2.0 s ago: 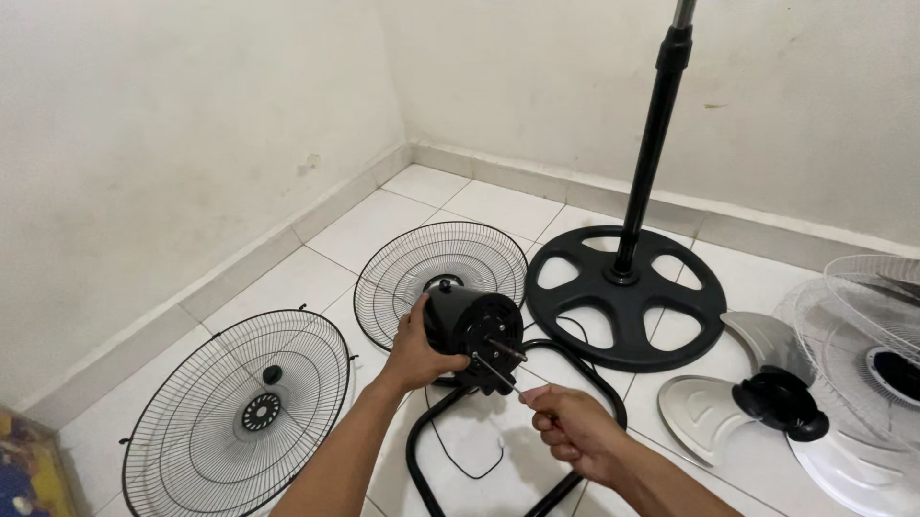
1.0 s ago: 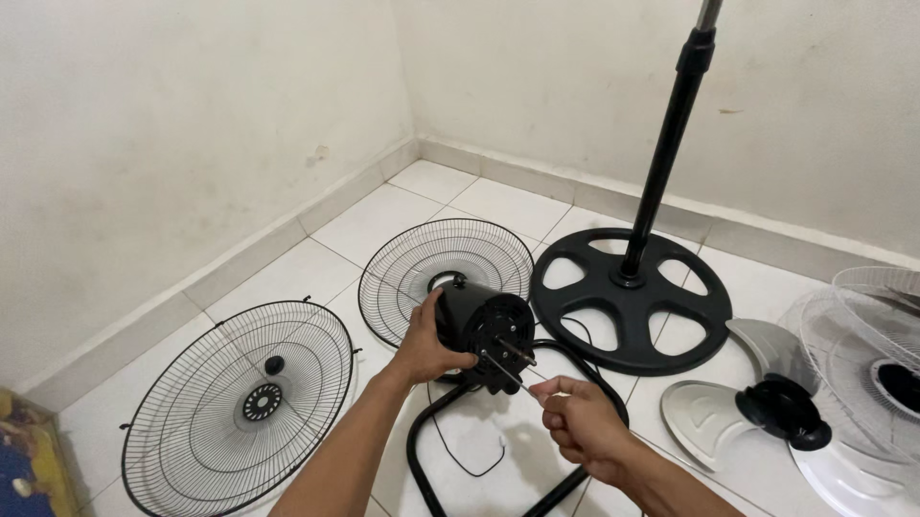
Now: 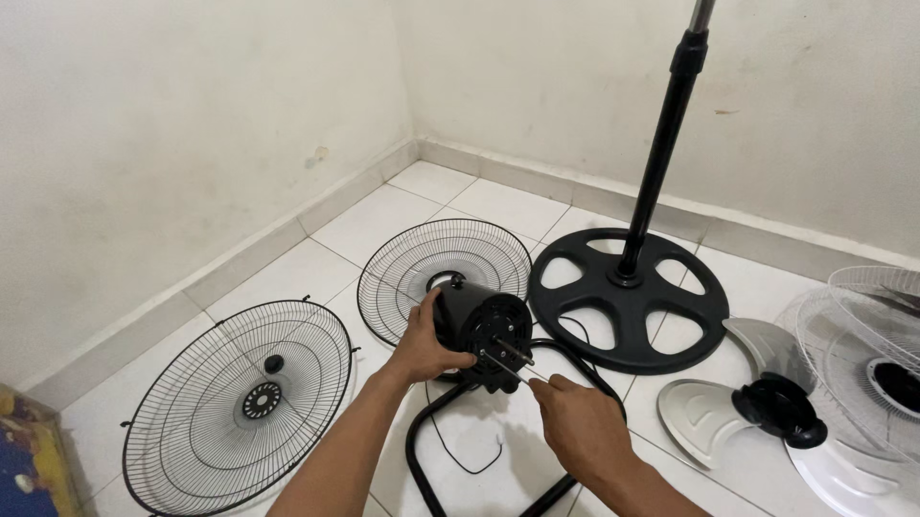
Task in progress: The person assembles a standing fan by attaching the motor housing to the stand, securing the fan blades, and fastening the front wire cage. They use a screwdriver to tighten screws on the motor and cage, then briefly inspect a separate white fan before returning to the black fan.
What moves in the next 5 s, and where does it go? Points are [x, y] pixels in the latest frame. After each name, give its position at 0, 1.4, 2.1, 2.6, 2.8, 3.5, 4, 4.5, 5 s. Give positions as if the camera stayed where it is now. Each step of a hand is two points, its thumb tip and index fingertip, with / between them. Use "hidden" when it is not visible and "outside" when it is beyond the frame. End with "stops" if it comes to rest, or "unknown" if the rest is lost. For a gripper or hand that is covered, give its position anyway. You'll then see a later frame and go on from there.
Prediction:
orange-handled screwdriver: [526, 382] [520, 391] [522, 392] [521, 393] [521, 393] [513, 395] [518, 392] [514, 392] [560, 410]
left hand: [471, 364]/[435, 286] [467, 366]/[433, 289] [466, 366]/[432, 290] [467, 366]/[433, 289] [468, 365]/[434, 288] [462, 361]/[438, 287] [470, 354]/[439, 286] [465, 346]/[444, 285] [479, 366]/[443, 290]
right hand: [551, 405]/[538, 389] [535, 402]/[516, 397] [539, 411]/[534, 393] [532, 402]/[528, 401] [534, 407]/[531, 402] [524, 408]/[515, 400] [529, 404]/[526, 396] [526, 405]/[516, 402] [569, 415]/[568, 423]

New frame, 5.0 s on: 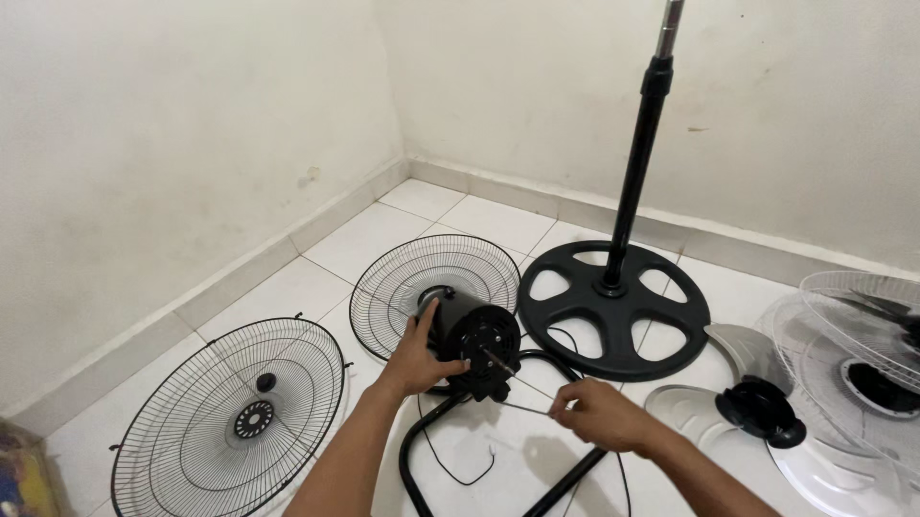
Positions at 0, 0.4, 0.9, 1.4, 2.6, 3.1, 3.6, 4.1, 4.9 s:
orange-handled screwdriver: [546, 412] [729, 429] [763, 475] [732, 446] [698, 468] [698, 468] [705, 434] [693, 459] [534, 279]
black fan motor housing: [476, 337] [457, 326] stops
left hand: [467, 371]/[432, 298] [530, 347]/[516, 328] [651, 434]/[644, 416] [673, 451]/[663, 399] [681, 475]/[679, 430] [682, 480]/[672, 435] [688, 420]/[685, 418] [586, 413]/[586, 417] [499, 302]/[493, 329]
right hand: [554, 416]/[554, 424] [719, 423]/[716, 420] [760, 482]/[768, 494] [747, 462]/[747, 449] [755, 454]/[766, 459] [768, 434]/[768, 436] [692, 424]/[687, 432] [684, 475]/[695, 471] [505, 306]/[501, 300]

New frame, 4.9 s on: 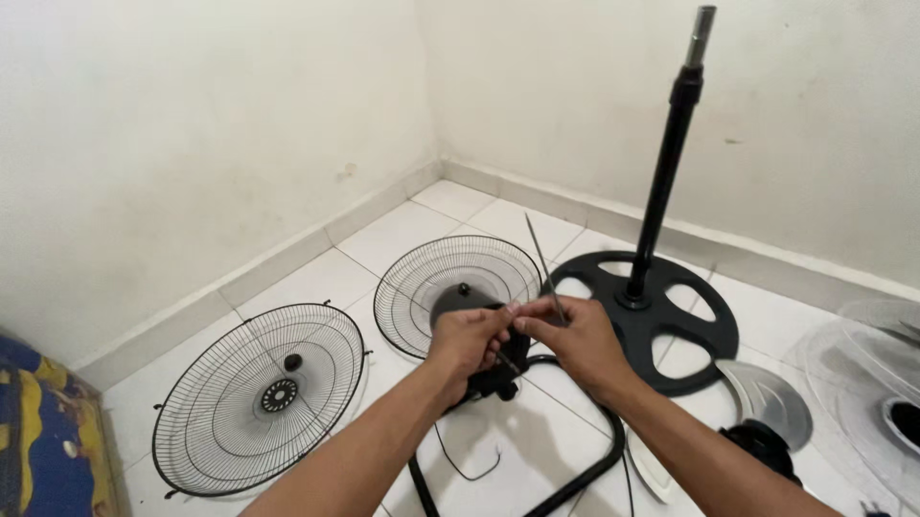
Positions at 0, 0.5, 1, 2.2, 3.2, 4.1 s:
orange-handled screwdriver: [551, 284] [522, 312] [522, 317] [522, 323] [555, 369] [552, 365]
black fan motor housing: [477, 327] [488, 342] stops
left hand: [513, 305]/[505, 331] [483, 336]/[467, 302] [490, 366]/[479, 309] [493, 350]/[478, 312] stops
right hand: [518, 308]/[514, 303] [509, 341]/[509, 343] [506, 344]/[506, 346] [511, 342]/[516, 343] [571, 385]/[564, 373] [568, 375]/[559, 365]

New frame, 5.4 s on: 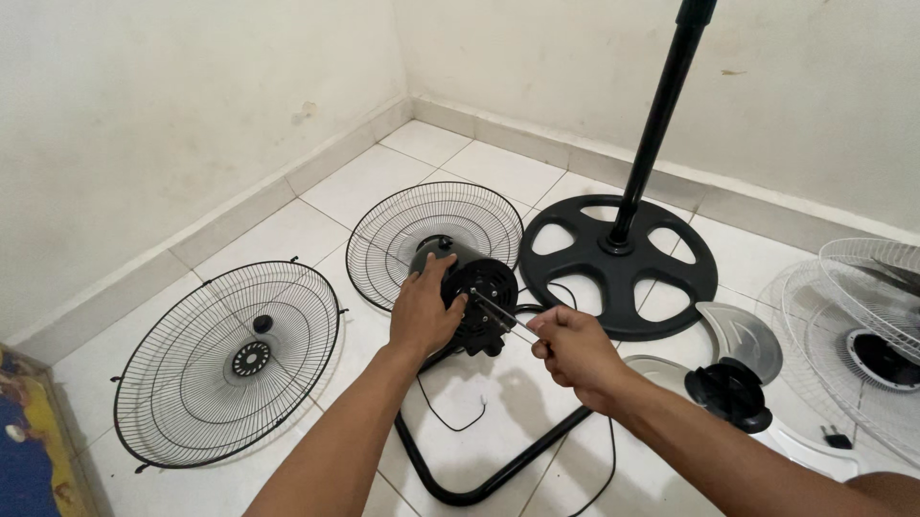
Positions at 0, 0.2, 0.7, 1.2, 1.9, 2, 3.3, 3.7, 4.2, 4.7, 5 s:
left hand: [464, 300]/[450, 254] [464, 302]/[450, 254] [509, 334]/[523, 312] [476, 310]/[474, 259] [453, 308]/[436, 259] [453, 309]/[436, 261] [451, 312]/[438, 263] [455, 305]/[446, 250] stops
right hand: [534, 326]/[531, 330] [529, 345]/[535, 331] [534, 320]/[528, 322] [548, 337]/[546, 319] [548, 338]/[546, 319] [546, 339]/[544, 320] [545, 326]/[539, 327] [533, 351]/[533, 329] [522, 343]/[523, 334] [530, 345]/[523, 344] [529, 342]/[528, 347]

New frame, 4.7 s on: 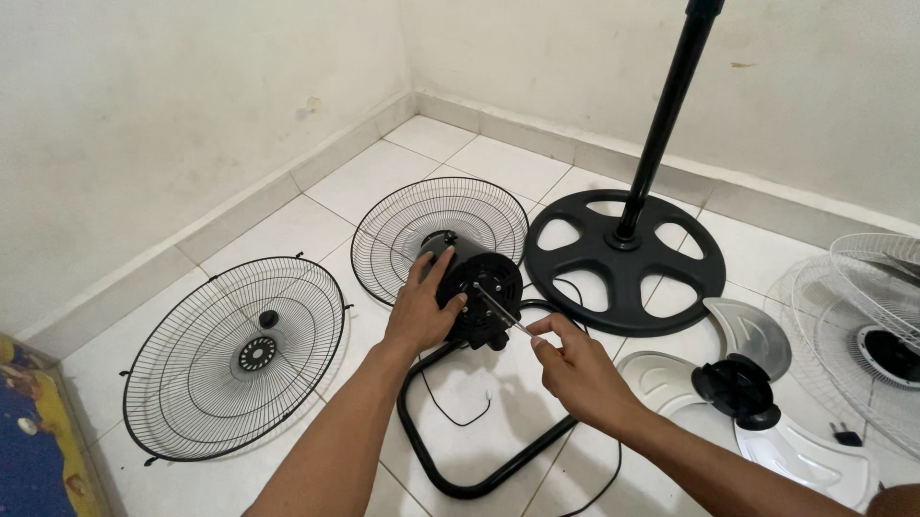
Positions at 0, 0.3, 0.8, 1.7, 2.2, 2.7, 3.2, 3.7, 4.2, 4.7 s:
orange-handled screwdriver: [525, 329] [525, 329] [524, 332] [531, 318] [534, 315] stops
left hand: [463, 301]/[449, 247] [461, 306]/[448, 250] [451, 313]/[429, 251] [465, 305]/[425, 249] [464, 304]/[437, 258] [460, 304]/[437, 257] [462, 303]/[425, 253] [465, 306]/[416, 252] [461, 304]/[420, 252] [466, 312]/[427, 254]
right hand: [536, 343]/[529, 341] [534, 340]/[534, 345] [533, 344]/[535, 335] [552, 330]/[540, 323] [547, 313]/[535, 316] [539, 317]/[536, 321] [539, 313]/[537, 314] [544, 321]/[541, 317] [542, 320]/[542, 318] [536, 339]/[541, 326]

